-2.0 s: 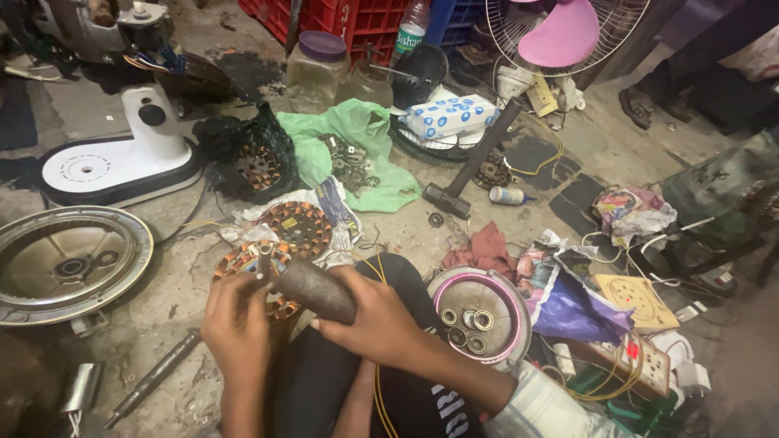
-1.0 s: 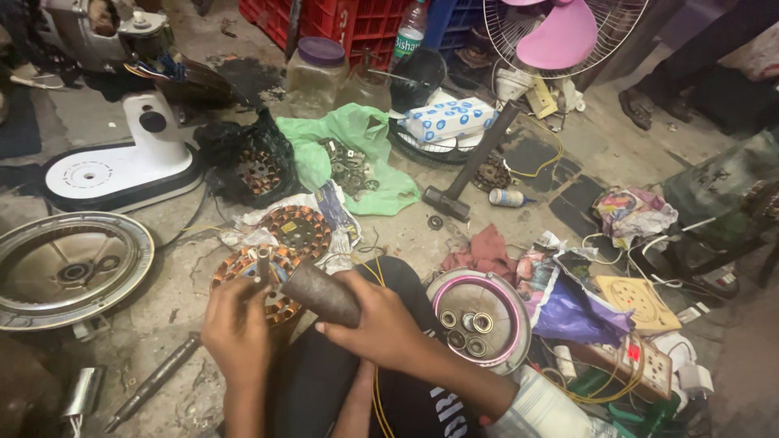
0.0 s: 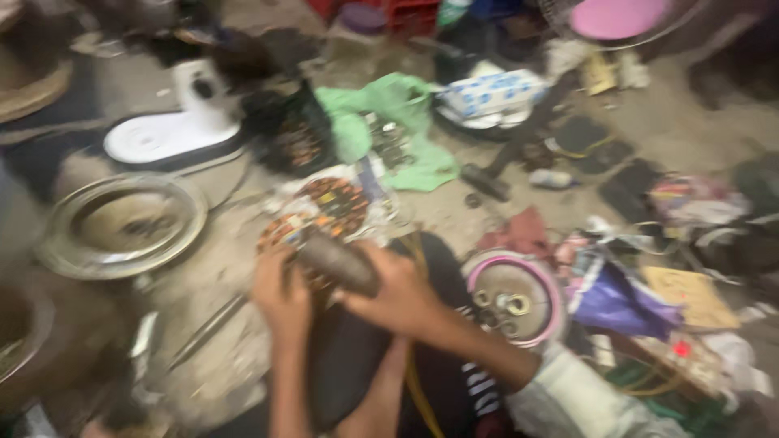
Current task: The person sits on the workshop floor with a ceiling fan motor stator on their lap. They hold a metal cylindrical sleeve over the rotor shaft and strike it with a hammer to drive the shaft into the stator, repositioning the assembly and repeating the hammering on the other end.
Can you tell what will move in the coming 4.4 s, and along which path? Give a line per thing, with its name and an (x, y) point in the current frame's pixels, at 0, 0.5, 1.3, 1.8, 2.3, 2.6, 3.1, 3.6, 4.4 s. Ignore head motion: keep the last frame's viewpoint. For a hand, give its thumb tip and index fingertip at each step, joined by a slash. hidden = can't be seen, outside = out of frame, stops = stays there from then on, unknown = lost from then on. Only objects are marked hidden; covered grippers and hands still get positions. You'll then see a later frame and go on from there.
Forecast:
dark metal cylindrical sleeve: (337, 262) (416, 229) (468, 248) (481, 251) (484, 251) (488, 257) (492, 256) (492, 251) (454, 251)
thin metal rod: (292, 247) (285, 242) (400, 275) (375, 269) (383, 270) (372, 268) (360, 257) (345, 253) hidden
left hand: (293, 261)/(291, 246) (292, 240)/(279, 233) (409, 295)/(422, 271) (393, 294)/(395, 265) (392, 298)/(397, 270) (394, 299)/(391, 272) (384, 286)/(374, 251) (365, 270)/(359, 251) (321, 278)/(326, 241)
right hand: (341, 297)/(354, 245) (403, 255)/(413, 236) (465, 259)/(456, 251) (493, 265)/(471, 259) (500, 266)/(476, 258) (506, 264)/(481, 259) (511, 263)/(485, 257) (507, 254)/(483, 247) (456, 265)/(444, 266)

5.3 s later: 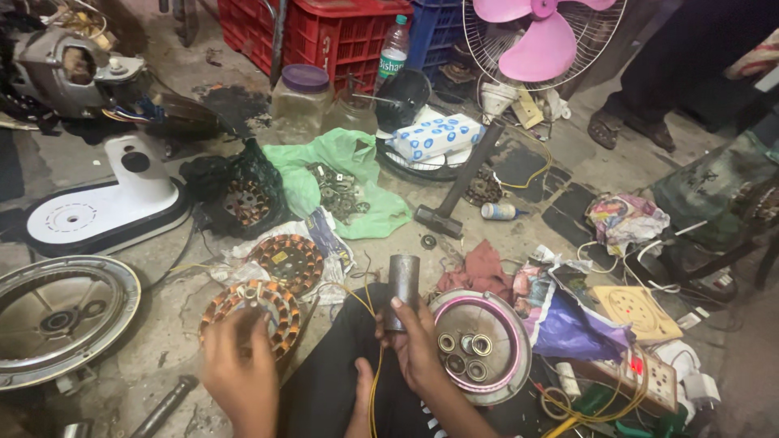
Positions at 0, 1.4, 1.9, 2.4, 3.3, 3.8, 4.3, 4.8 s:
dark metal cylindrical sleeve: (402, 292) (397, 293) (395, 295) (390, 293) (389, 292) stops
left hand: (260, 322)/(247, 312) (261, 339)/(259, 316) (258, 335)/(257, 311) (265, 326)/(268, 297) (270, 322)/(271, 296) (275, 329)/(273, 296) (266, 336)/(265, 301) (271, 321)/(267, 297)
right hand: (398, 303)/(395, 296) (391, 303)/(388, 295) (387, 306)/(387, 296) (378, 308)/(386, 295) (376, 308)/(383, 295) (373, 313)/(384, 294) (380, 308)/(382, 295) (379, 309)/(381, 297)

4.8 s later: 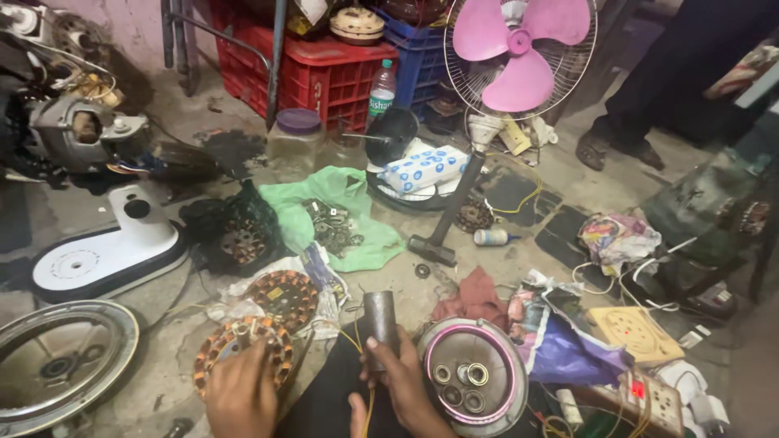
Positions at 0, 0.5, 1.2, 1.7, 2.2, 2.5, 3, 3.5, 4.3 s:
dark metal cylindrical sleeve: (380, 330) (379, 331) (380, 331) (378, 331) (377, 331) (377, 332) (376, 331) (401, 323) (400, 322)
left hand: (267, 360)/(262, 336) (259, 359)/(257, 338) (272, 373)/(280, 335) (259, 368)/(262, 336) (261, 361)/(264, 338) (264, 361)/(264, 338) (260, 356)/(246, 342) (250, 344)/(237, 333) (271, 371)/(283, 334)
right hand: (374, 343)/(376, 331) (372, 343)/(376, 328) (372, 346)/(376, 329) (371, 344)/(374, 327) (370, 345)/(373, 327) (370, 345)/(372, 329) (372, 345)/(374, 326) (410, 326)/(385, 328) (407, 327)/(384, 326)

